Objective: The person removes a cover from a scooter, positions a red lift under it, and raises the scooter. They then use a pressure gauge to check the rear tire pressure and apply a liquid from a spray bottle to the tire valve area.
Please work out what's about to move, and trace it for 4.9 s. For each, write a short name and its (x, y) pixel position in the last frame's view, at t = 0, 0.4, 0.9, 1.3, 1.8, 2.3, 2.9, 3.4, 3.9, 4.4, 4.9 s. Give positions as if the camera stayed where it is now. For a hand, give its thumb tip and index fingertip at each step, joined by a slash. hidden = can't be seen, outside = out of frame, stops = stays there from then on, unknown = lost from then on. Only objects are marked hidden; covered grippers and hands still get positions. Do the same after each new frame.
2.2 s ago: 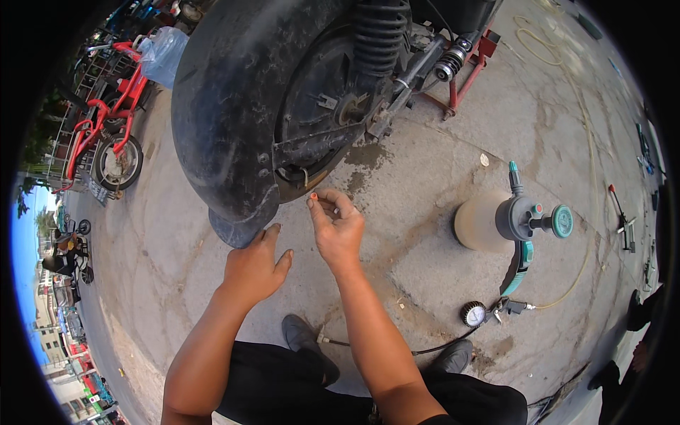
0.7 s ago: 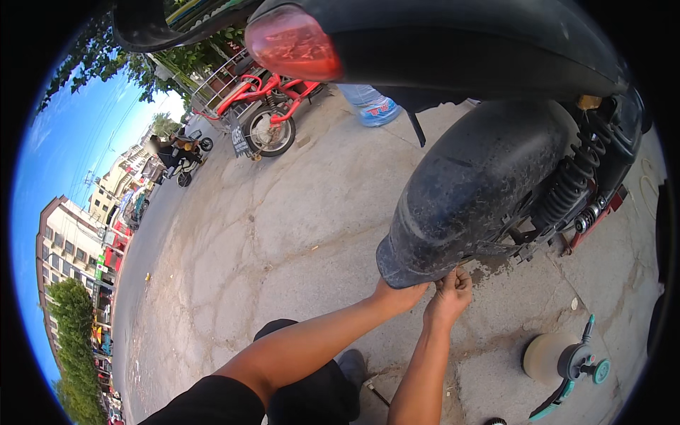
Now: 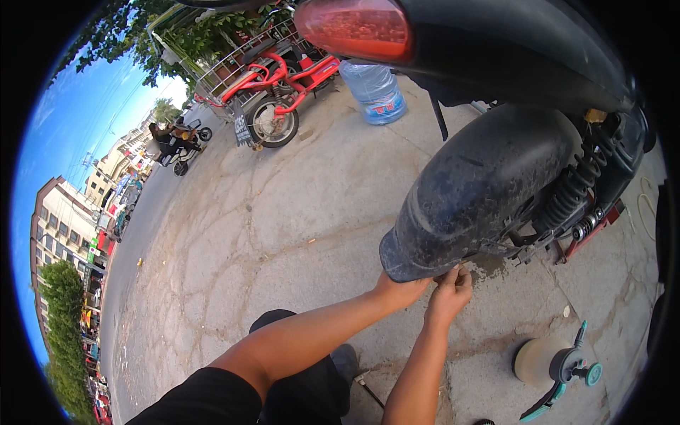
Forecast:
small orange valve cap: hidden (451, 263) (452, 260) (451, 260) (451, 259) (457, 259) (464, 258) stops
grey and teal pump spray bottle: (550, 362) (550, 362) (550, 362) (550, 362) (550, 362) (550, 362) (550, 362) (550, 362) (552, 360) (543, 376) (476, 381)
black scooter rear wheel: (510, 232) (503, 230) (492, 215) (491, 215) (491, 215) (490, 216) (467, 206) (478, 195) (497, 196) (513, 218) (504, 222)
left hand: (431, 272)/(437, 262) (427, 271)/(433, 260) (436, 260)/(432, 252) (436, 260)/(433, 253) (438, 260)/(432, 252) (438, 261)/(431, 251) (412, 269)/(406, 238) (420, 252)/(427, 228) (432, 261)/(440, 236) (439, 272)/(460, 255) (439, 265)/(458, 246)
right hand: (459, 262)/(450, 266) (456, 263)/(447, 264) (449, 260)/(448, 263) (450, 260)/(449, 262) (449, 260)/(449, 260) (456, 266)/(461, 255) (493, 323)/(517, 326) (563, 368)/(568, 380) (556, 383)/(567, 381) (538, 392)/(548, 399) (460, 401)/(466, 407)

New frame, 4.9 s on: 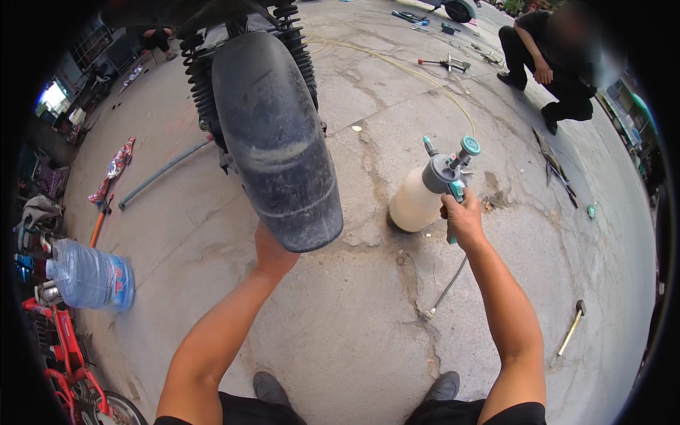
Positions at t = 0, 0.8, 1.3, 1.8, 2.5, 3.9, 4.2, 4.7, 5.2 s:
grey and teal pump spray bottle: (425, 191) (416, 290) (376, 348) (378, 352) (382, 348) (369, 355) (363, 355) (380, 348) (366, 359)
black scooter rear wheel: (291, 160) (294, 199) (292, 195) stops
left hand: (310, 230)/(293, 206) (293, 220)/(279, 188) (277, 217)/(277, 189) (276, 215)/(277, 186) (260, 205)/(266, 185) (263, 185)/(262, 174) stops
right hand: (446, 198)/(449, 195) (422, 309)/(416, 316) (413, 373)/(388, 373) (394, 384)/(386, 381) (396, 384)/(392, 381) (384, 400)/(384, 386) (383, 401)/(382, 388) (391, 392)/(392, 383) (376, 403)/(381, 388)

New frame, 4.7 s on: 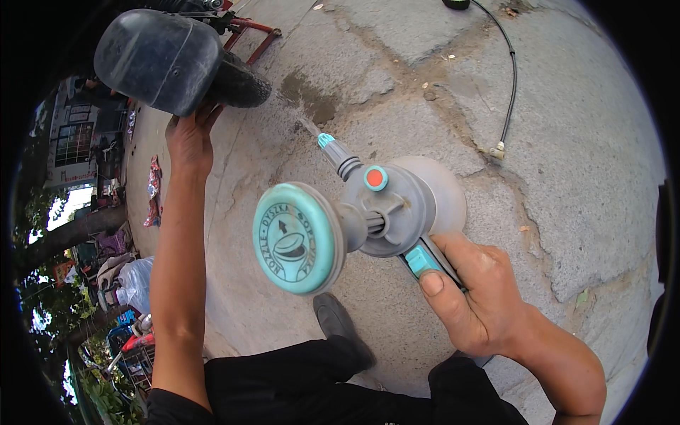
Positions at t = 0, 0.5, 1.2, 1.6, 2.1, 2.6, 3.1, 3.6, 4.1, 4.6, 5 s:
grey and teal pump spray bottle: (402, 205) (390, 233) (392, 240) (391, 240) (392, 239) (393, 237) (387, 231) (396, 217) (391, 208) (394, 234) (391, 235)
left hand: (186, 96)/(197, 91) (188, 96)/(196, 91) (187, 101)/(204, 91) (185, 102)/(208, 91) (180, 106)/(210, 93) (235, 101)/(225, 92) (191, 96)/(196, 87) (195, 96)/(202, 92) (199, 97)/(208, 93) (192, 104)/(214, 93) (194, 107)/(218, 93)
right hand: (419, 285)/(431, 266) (399, 313)/(419, 281) (393, 327)/(418, 287) (390, 325)/(415, 284) (391, 325)/(416, 284) (390, 325)/(416, 286) (395, 316)/(420, 289) (406, 293)/(430, 281) (401, 306)/(418, 260) (384, 332)/(427, 292) (387, 333)/(422, 288)

